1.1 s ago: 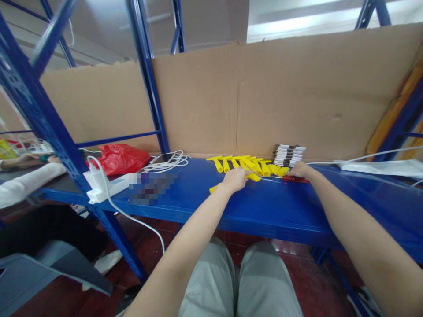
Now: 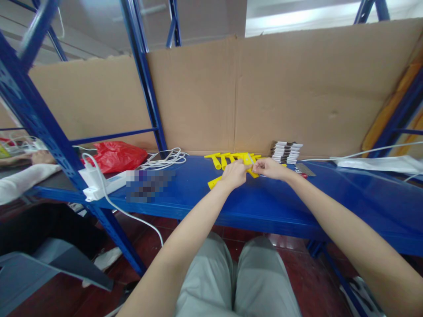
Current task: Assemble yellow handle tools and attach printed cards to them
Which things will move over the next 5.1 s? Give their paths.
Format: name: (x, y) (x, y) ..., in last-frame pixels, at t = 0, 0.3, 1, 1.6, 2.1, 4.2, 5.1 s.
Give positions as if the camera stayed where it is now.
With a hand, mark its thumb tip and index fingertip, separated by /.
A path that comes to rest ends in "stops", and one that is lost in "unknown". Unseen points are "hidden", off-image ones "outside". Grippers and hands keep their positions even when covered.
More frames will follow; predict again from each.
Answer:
yellow T-shaped handle tool: (231, 175) (231, 176) (231, 174) (230, 174) (231, 174) (241, 178) (241, 178)
left hand: (244, 170)/(251, 167) (244, 170)/(252, 168) (245, 171)/(252, 168) (243, 170)/(248, 164) (243, 168)/(247, 160) (253, 169)/(252, 153) (253, 170)/(252, 154)
right hand: (253, 171)/(256, 173) (252, 170)/(257, 173) (256, 172)/(258, 173) (255, 171)/(255, 172) (250, 169)/(252, 164) (297, 173)/(298, 175) (300, 173)/(300, 176)

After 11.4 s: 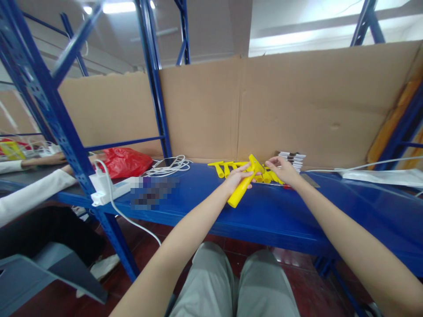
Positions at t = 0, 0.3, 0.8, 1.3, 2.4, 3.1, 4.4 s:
yellow T-shaped handle tool: (245, 183) (233, 178) (233, 180) (227, 185) stops
red-handled screwdriver: (284, 186) (284, 186) (282, 185) (277, 185) (271, 176) (271, 178) (269, 182)
left hand: (252, 174)/(251, 161) (239, 167)/(237, 155) (240, 169)/(238, 158) (233, 175)/(230, 164) (235, 178)/(233, 166) stops
right hand: (264, 161)/(268, 164) (285, 177)/(291, 177) (286, 189)/(287, 188) (286, 187)/(287, 188) (281, 181)/(280, 180) (279, 183)/(279, 183) (276, 188)/(284, 195)

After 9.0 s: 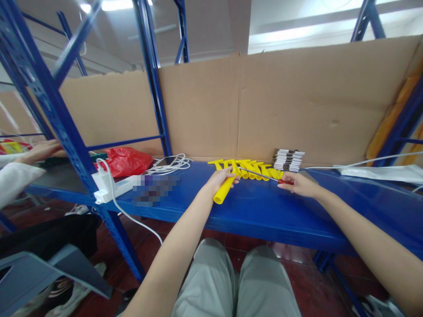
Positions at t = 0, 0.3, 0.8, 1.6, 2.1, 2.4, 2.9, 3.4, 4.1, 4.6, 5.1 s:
right hand: (276, 185)/(284, 184) (276, 185)/(283, 184) (276, 185)/(282, 184) (275, 184)/(283, 184) (278, 180)/(279, 181) (278, 182)/(280, 180) (276, 183)/(279, 182) (274, 183)/(280, 185) (272, 186)/(281, 184) (273, 184)/(278, 185) (272, 182)/(273, 184)

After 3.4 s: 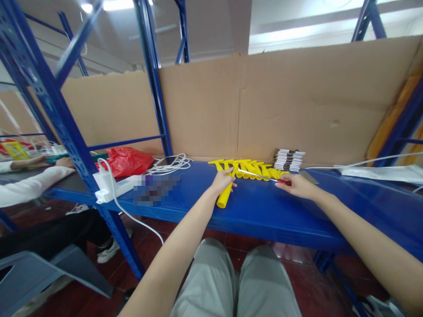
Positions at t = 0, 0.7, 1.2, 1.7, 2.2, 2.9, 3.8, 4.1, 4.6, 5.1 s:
right hand: (275, 183)/(280, 185) (273, 186)/(281, 184) (274, 184)/(279, 185) (272, 182)/(274, 184) (275, 179)/(274, 179) (275, 183)/(275, 181) stops

